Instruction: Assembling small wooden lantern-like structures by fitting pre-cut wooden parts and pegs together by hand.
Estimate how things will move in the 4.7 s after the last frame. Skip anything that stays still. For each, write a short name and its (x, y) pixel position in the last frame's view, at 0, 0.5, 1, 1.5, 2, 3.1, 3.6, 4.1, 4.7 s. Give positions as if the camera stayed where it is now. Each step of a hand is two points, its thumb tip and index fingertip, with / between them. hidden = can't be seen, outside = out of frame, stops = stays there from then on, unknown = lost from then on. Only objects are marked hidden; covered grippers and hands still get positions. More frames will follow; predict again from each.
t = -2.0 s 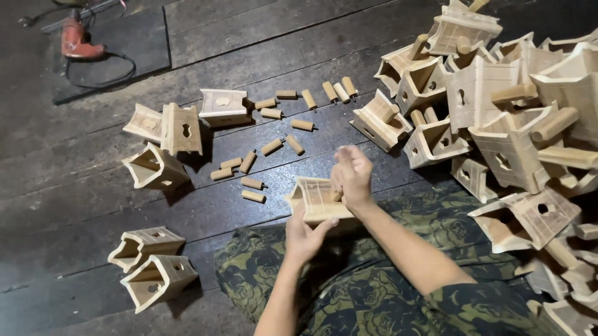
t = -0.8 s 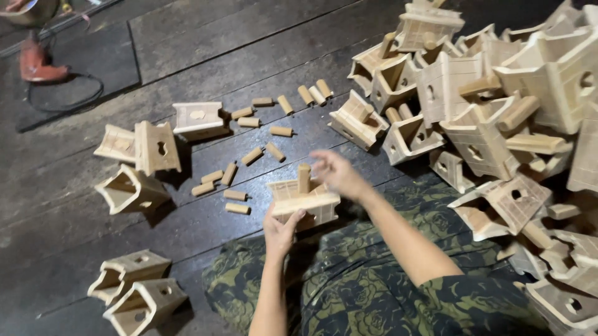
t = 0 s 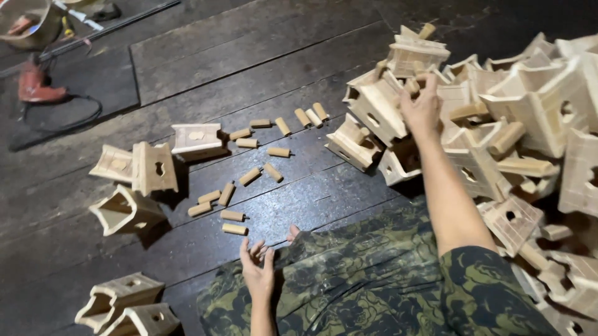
wooden lantern box with peg handle: (381, 107) (324, 139) (307, 145) hidden hidden hidden hidden hidden hidden
hollow wooden lantern box: (140, 323) (140, 323) (140, 323) (140, 323) (140, 323) (135, 321) (205, 239) (288, 211) (293, 210)
left hand: (270, 253)/(248, 240) (268, 253)/(256, 242) (264, 250)/(258, 242) (260, 236)/(257, 229) (257, 233)/(254, 227) (143, 319)/(132, 323) (187, 271)/(178, 266) (277, 245)/(272, 236) (280, 242)/(280, 244)
right hand: (404, 90)/(417, 81) (369, 125)/(379, 114) (358, 118)/(361, 103) (235, 190)/(217, 179) (223, 202)/(224, 192) unknown

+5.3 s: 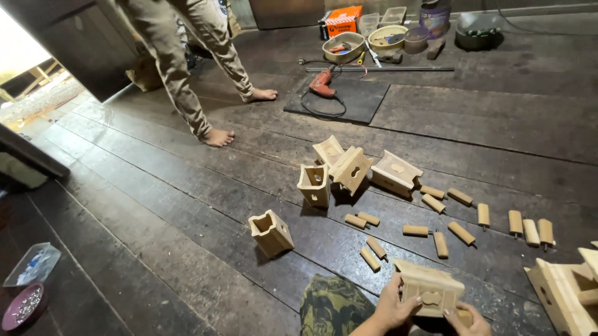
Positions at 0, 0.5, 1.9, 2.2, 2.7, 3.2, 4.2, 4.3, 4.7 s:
hollow wooden lantern box: (428, 290) (430, 294) (433, 290) (420, 278) (442, 292) (431, 287) stops
wooden peg with screw tip: (463, 317) hidden (501, 333) (500, 330) hidden hidden (448, 315) stops
left hand: (417, 301)/(414, 277) (423, 301)/(410, 284) (416, 302)/(413, 278) (418, 293)/(405, 271) (427, 317)/(436, 308) (420, 295)/(420, 291) (432, 294)/(429, 284) (432, 294)/(429, 288) (431, 292)/(430, 280)
right hand: (445, 316)/(454, 306) (476, 315)/(480, 321) (497, 330)/(495, 328) (497, 324)/(498, 324) (465, 302)/(487, 309) (454, 318)/(462, 307) (449, 307)/(447, 325) (450, 305)/(451, 330) (453, 325)/(448, 304)

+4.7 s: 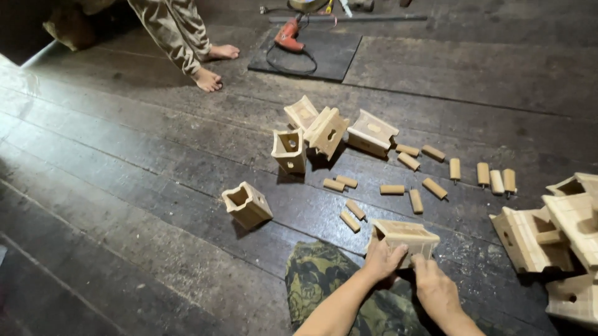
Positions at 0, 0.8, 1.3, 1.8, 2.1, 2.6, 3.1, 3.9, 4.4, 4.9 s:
hollow wooden lantern box: (403, 241) (408, 239) (408, 236) (408, 236) (411, 233) (411, 237) (411, 234) stops
wooden peg with screw tip: (420, 262) (426, 263) (428, 261) (431, 258) (433, 257) hidden hidden (430, 266) (434, 261) (435, 261)
left hand: (403, 247)/(402, 236) (413, 253)/(408, 247) (415, 250)/(410, 245) (415, 249)/(413, 245) (418, 242)/(411, 244) (422, 249)/(417, 250) (424, 249)/(412, 249) (425, 249)/(411, 248) (428, 243)/(412, 249) (427, 246)/(413, 253)
right hand: (422, 274)/(418, 256) (427, 262)/(426, 264) (435, 273)/(431, 249) (436, 274)/(430, 249) (433, 254)/(431, 262) (430, 263)/(428, 276) (428, 270)/(429, 266) (434, 262)/(431, 275) (441, 251)/(435, 265) (435, 255)/(432, 266)

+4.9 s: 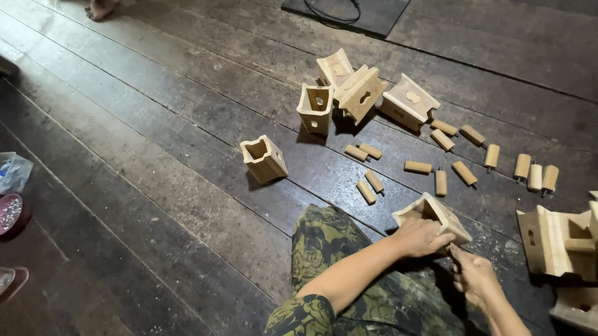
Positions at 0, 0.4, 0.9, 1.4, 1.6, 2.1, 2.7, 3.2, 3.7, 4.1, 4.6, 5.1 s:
hollow wooden lantern box: (432, 219) (436, 221) (436, 221) (434, 221) (433, 219) (434, 218) (428, 226) (437, 231) stops
left hand: (450, 236)/(432, 240) (453, 242)/(429, 243) (454, 243)/(433, 243) (453, 240)/(430, 242) (456, 243)/(440, 240) (453, 236)/(429, 238) (451, 245)/(438, 250) (445, 236)/(423, 242) (458, 245)/(431, 246) (455, 244)/(430, 245) (459, 245)/(431, 246) (455, 249)/(429, 249)
right hand: (455, 247)/(448, 257) (453, 255)/(454, 254) (452, 257)/(451, 259) (453, 254)/(451, 255) (460, 256)/(455, 254) (454, 255)/(450, 253) (445, 272)/(457, 255) (449, 262)/(454, 251) (443, 262)/(452, 255) (448, 267)/(453, 256) (451, 263)/(456, 249) (446, 259)/(443, 265)

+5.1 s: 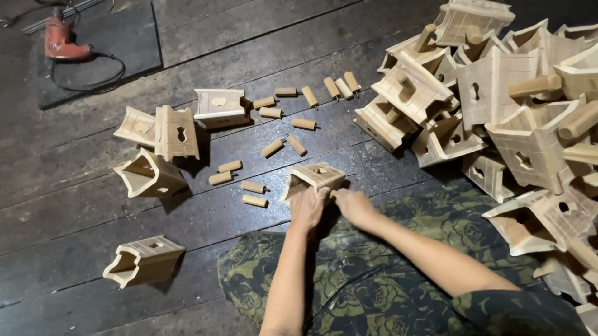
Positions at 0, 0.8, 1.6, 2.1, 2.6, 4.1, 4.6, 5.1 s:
hollow wooden lantern box: (313, 182) (311, 183) (308, 182) (310, 184) (339, 222) (335, 221) (319, 210) (328, 210)
left hand: (327, 186)/(318, 200) (320, 184)/(315, 201) (315, 182)/(312, 197) (324, 187)/(317, 205) (318, 198)/(323, 200) (308, 206)/(319, 197) (315, 193)/(316, 196) (315, 187)/(316, 190)
right hand: (334, 194)/(338, 197) (334, 204)/(331, 186) (333, 185)/(338, 201) (342, 183)/(334, 201) (314, 226)/(307, 228) (310, 180)/(295, 186) (318, 181)/(313, 180) (331, 162)/(323, 173)

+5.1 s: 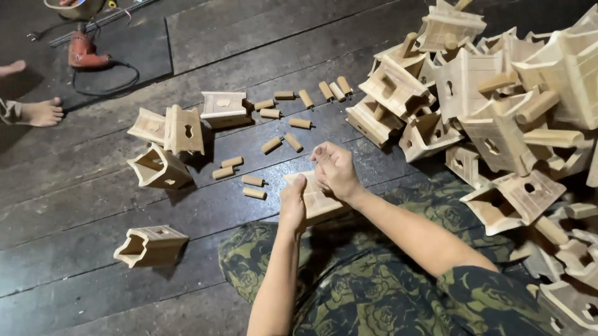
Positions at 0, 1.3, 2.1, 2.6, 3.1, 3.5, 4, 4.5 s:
hollow wooden lantern box: (318, 195) (337, 221) (325, 200) (315, 200) (311, 197) (393, 148) outside (452, 30)
wooden peg with screw tip: (323, 179) hidden (330, 179) (318, 180) (380, 120) (434, 66) outside (461, 38)
left hand: (305, 174)/(308, 179) (317, 199)/(325, 208) (310, 182)/(311, 190) (301, 183)/(306, 189) (305, 185)/(306, 195) (287, 169)/(298, 163) (266, 211)/(270, 206) (258, 214)/(260, 212)
right hand: (318, 148)/(312, 159) (311, 210)/(315, 212) (343, 135)/(319, 148) (303, 164)/(301, 168) (317, 199)/(317, 182) (423, 152)/(420, 159) outside (459, 43)/(457, 44)

